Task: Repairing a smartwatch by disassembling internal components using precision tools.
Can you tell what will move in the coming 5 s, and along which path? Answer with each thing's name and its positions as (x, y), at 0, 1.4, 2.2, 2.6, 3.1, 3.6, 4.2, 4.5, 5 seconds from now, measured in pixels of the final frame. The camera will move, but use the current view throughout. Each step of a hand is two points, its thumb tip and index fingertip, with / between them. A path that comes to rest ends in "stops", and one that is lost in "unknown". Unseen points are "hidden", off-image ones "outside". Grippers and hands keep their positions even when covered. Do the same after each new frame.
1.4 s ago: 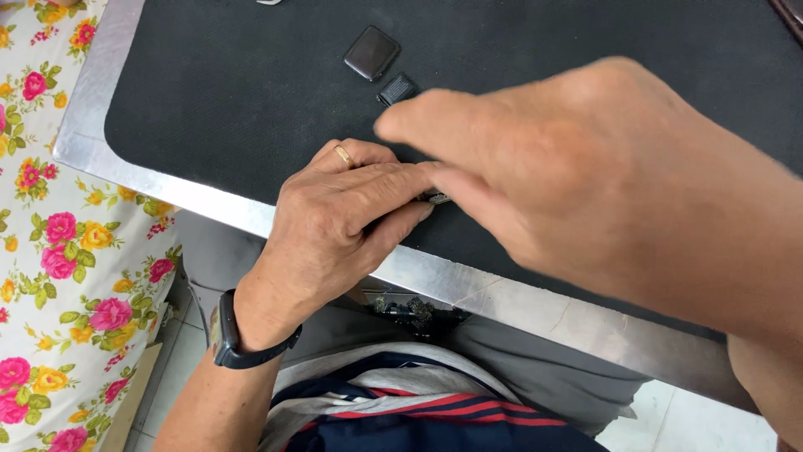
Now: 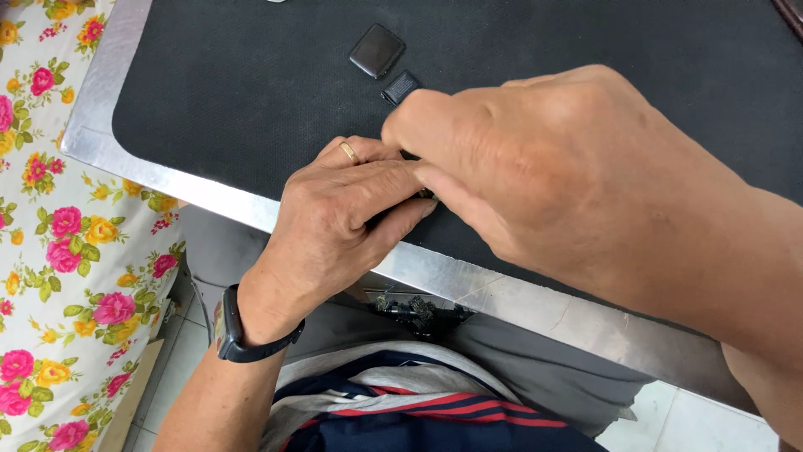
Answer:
gold smartwatch case: (427, 192) (382, 143) (385, 139) (388, 145) (430, 154) (437, 154) stops
brass precision screwdriver: hidden (510, 213) (474, 226) (475, 227) (552, 137) (523, 137) (513, 134) (506, 126) (494, 109)
left hand: (433, 196)/(434, 185) (370, 155)/(367, 175) (376, 155)/(362, 198) (380, 159)/(370, 197) (411, 167)/(391, 182) (419, 152)/(409, 175) (420, 151)/(409, 175) (423, 150)/(411, 170) (425, 145)/(422, 151)
right hand: (426, 143)/(475, 179) (486, 192)/(442, 136) (453, 213)/(398, 133) (458, 216)/(402, 133) (532, 103)/(515, 14) (519, 96)/(498, 38) (494, 94)/(486, 40) (467, 110)/(457, 61) (449, 105)/(437, 56)

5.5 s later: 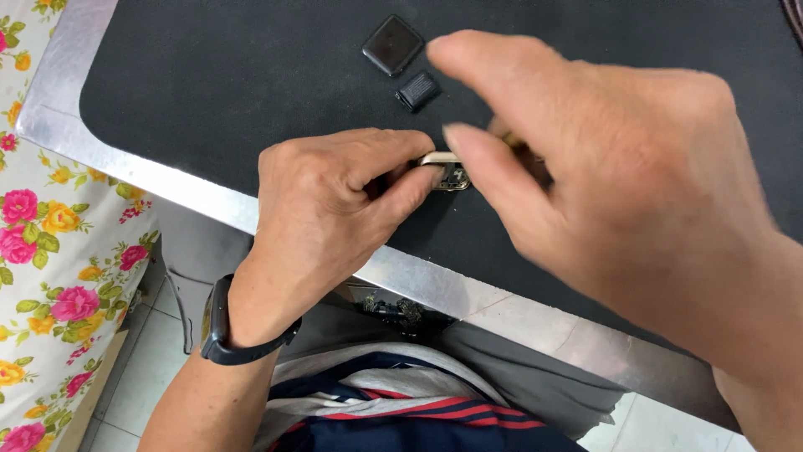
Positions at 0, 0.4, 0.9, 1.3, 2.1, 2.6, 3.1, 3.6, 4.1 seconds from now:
brass precision screwdriver: (508, 141) (517, 129) (517, 137) (501, 154) (520, 139) stops
left hand: (429, 156)/(429, 171) (424, 157)/(411, 183) (424, 155)/(428, 171) (428, 159)/(422, 171) (419, 155)/(415, 178) (427, 158)/(427, 172) (430, 155)/(427, 171) (425, 155)/(419, 177) (426, 156)/(424, 171)
right hand: (488, 120)/(454, 75) (468, 104)/(465, 87) (473, 105)/(472, 86) (470, 115)/(467, 74) (471, 98)/(487, 87) (506, 136)/(465, 59) (494, 126)/(458, 85) (481, 121)/(480, 71) (501, 123)/(472, 87)

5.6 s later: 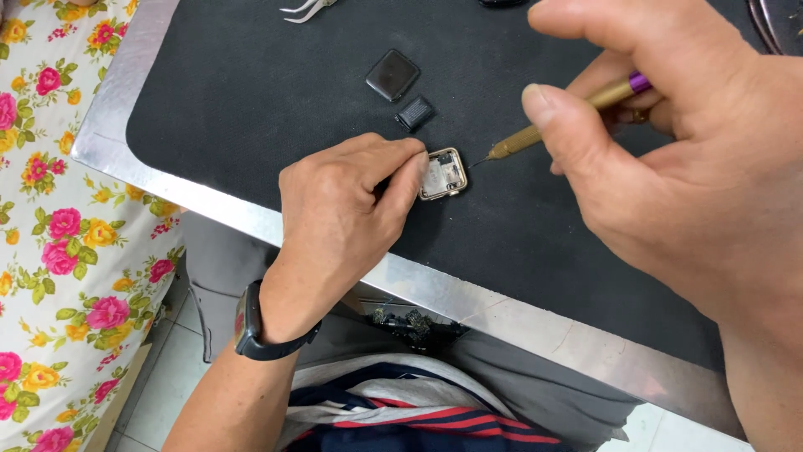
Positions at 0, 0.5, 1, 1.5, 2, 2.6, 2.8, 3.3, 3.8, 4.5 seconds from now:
gold smartwatch case: (442, 173) (439, 174) (446, 185) (444, 192) (444, 193) (443, 193) (443, 194) (441, 195) (455, 183) (438, 200)
brass precision screwdriver: hidden hidden hidden (510, 179) (510, 181) (495, 177) (494, 174) (490, 179) (477, 183) hidden
left hand: (415, 150)/(426, 165) (426, 181)/(413, 134) (437, 202)/(434, 156) (421, 202)/(435, 165) (423, 201)/(437, 170) (422, 201)/(436, 170) (423, 202)/(438, 170) (421, 202)/(438, 172) (421, 203)/(441, 175) (423, 201)/(442, 179)

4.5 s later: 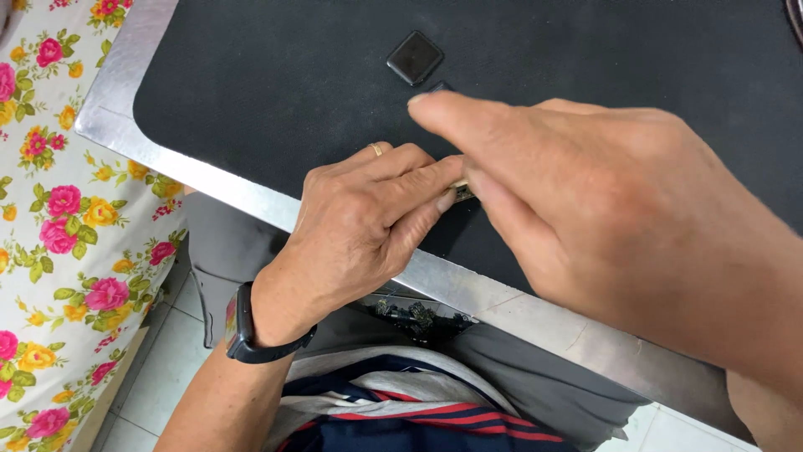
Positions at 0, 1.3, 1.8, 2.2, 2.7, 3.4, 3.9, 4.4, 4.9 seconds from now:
brass precision screwdriver: hidden hidden hidden hidden hidden (497, 174) (499, 173) (538, 163) (519, 170)
right hand: (486, 152)/(433, 120) (477, 144)/(436, 126) (490, 158)/(445, 134) (486, 147)/(450, 138) (477, 141)/(444, 132) (494, 150)/(443, 123) (481, 148)/(451, 122) (520, 123)/(488, 112) (515, 132)/(471, 125)

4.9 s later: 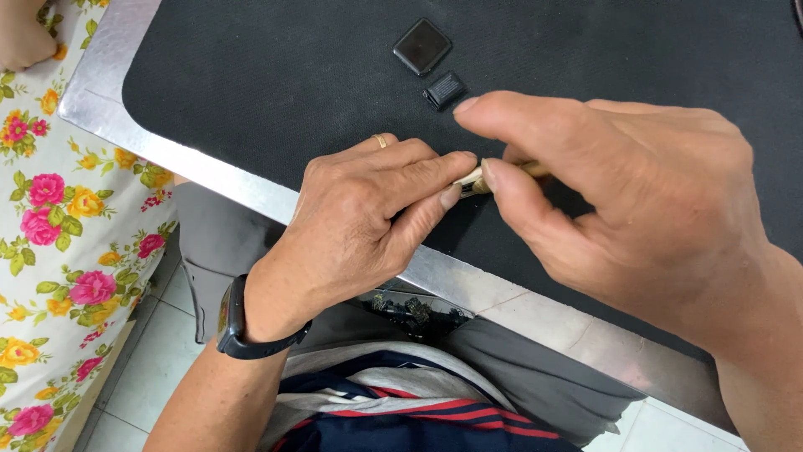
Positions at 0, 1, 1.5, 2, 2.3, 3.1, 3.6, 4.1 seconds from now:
brass precision screwdriver: (531, 169) (524, 154) (520, 145) (509, 163) (526, 145) hidden hidden (495, 163)
left hand: (456, 185)/(476, 163) (456, 185)/(482, 166) (458, 183)/(478, 161) (457, 181)/(449, 197) (458, 181)/(480, 163) (459, 180)/(429, 210) (462, 182)/(452, 192) (460, 184)/(480, 159)
right hand: (526, 131)/(483, 122) (494, 123)/(462, 120) (517, 136)/(452, 91) (468, 149)/(437, 113) (492, 139)/(468, 103) (456, 135)/(451, 125) (466, 129)/(459, 126) (482, 133)/(452, 154)

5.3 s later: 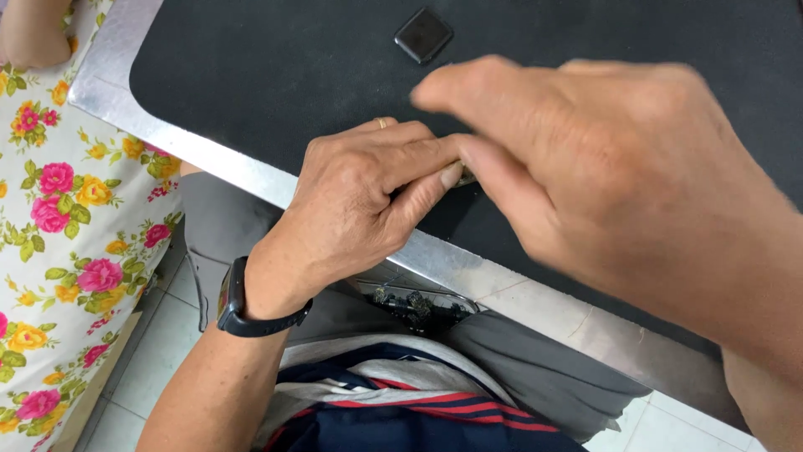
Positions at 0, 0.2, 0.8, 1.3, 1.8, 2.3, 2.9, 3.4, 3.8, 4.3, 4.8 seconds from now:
left hand: (460, 167)/(463, 161) (456, 164)/(447, 178) (461, 165)/(469, 162) (458, 163)/(448, 179) (457, 167)/(478, 152) (459, 162)/(471, 171) (460, 164)/(481, 146) (462, 163)/(479, 152) (462, 166)/(477, 150) (463, 162)/(476, 159) (460, 163)/(472, 154)
right hand: (476, 132)/(445, 114) (488, 105)/(458, 123) (498, 110)/(463, 100) (495, 110)/(452, 107) (495, 145)/(452, 95) (465, 133)/(445, 127) (485, 135)/(450, 87) (487, 124)/(461, 103) (495, 137)/(426, 127) (479, 124)/(463, 102) (504, 125)/(449, 102)

